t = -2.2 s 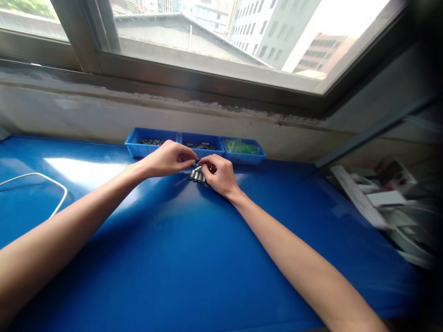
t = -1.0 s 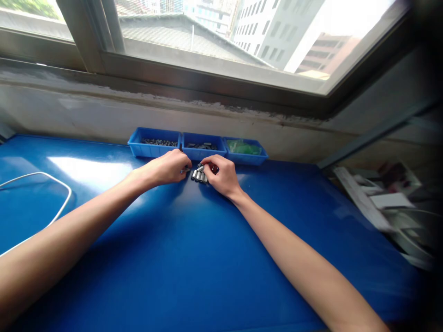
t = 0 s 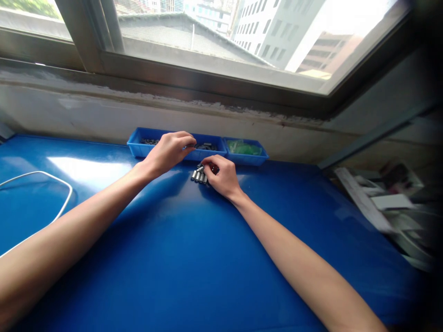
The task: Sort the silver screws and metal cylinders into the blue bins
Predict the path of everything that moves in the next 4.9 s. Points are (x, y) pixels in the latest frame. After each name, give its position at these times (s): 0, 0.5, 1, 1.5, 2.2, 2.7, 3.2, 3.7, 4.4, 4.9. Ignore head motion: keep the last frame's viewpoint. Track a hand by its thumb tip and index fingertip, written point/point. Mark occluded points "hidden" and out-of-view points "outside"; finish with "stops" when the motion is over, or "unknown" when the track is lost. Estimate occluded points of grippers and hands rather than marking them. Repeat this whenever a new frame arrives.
small metal cylinder: (194, 174) (194, 174) (194, 174) (194, 176) (199, 170) (200, 163) (199, 148) hidden hidden hidden
left hand: (195, 147)/(196, 146) (195, 152)/(200, 150) (181, 172)/(197, 171) (192, 178)/(197, 177) (199, 174)/(200, 170) (204, 161)/(201, 160) (198, 153)/(201, 149) (191, 172)/(202, 171) (195, 171)/(201, 169) (194, 166)/(202, 163)

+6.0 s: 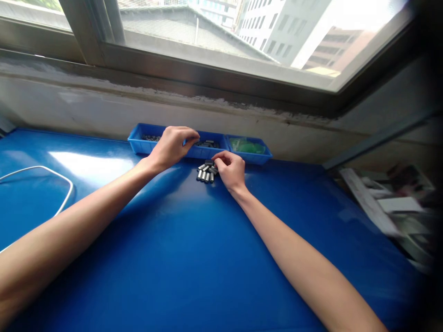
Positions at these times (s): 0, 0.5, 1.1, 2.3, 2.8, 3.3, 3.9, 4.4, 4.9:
small metal cylinder: hidden hidden (203, 169) (208, 155) (203, 143) hidden hidden hidden hidden
small metal cylinder: hidden hidden hidden (201, 175) (201, 175) (198, 174) (200, 174) (202, 169) (209, 162)
left hand: (198, 140)/(202, 140) (196, 165)/(205, 169) (194, 172)/(207, 172) (208, 154)/(208, 153) (203, 147)/(207, 141) (195, 178)/(202, 176) (197, 177)/(204, 172) (201, 173)/(198, 171) (210, 164)/(209, 161)

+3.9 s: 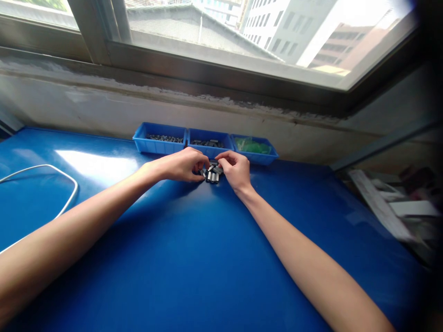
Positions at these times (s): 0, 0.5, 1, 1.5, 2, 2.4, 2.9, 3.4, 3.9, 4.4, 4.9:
small metal cylinder: (204, 173) (206, 168) (214, 161) (213, 142) hidden hidden hidden hidden hidden hidden hidden
small metal cylinder: hidden hidden hidden (208, 176) (208, 176) (208, 176) (207, 172) (211, 163) (215, 168) (205, 138) hidden
left hand: (202, 176)/(208, 171) (206, 173)/(202, 171) (215, 163)/(214, 160) (213, 149)/(215, 139) (201, 176)/(210, 175) (201, 178)/(213, 177) (205, 173)/(210, 173) (211, 166)/(216, 164) (214, 170)/(217, 168) (212, 138)/(207, 136) (212, 156)/(215, 151)

